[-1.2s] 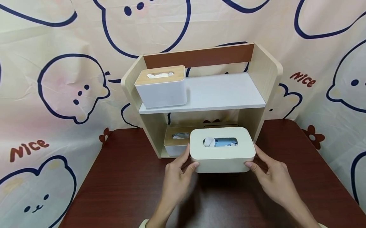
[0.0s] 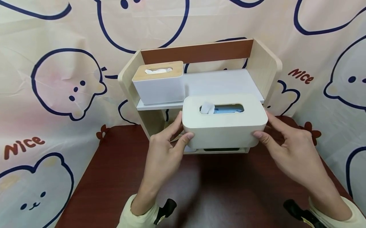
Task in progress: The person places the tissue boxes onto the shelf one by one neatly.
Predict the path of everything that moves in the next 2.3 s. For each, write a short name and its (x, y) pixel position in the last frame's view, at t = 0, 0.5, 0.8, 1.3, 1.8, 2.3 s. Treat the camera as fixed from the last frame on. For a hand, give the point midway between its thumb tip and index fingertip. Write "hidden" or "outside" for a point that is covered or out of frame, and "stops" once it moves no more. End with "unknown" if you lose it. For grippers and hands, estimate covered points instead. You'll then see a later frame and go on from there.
cream rounded tissue box: (224, 121) (228, 105) (227, 92) (227, 81) stops
left hand: (185, 122) (186, 106) (184, 91) (189, 80) (192, 76) (191, 76)
right hand: (254, 120) (258, 104) (257, 91) (254, 76) (253, 73) (250, 73)

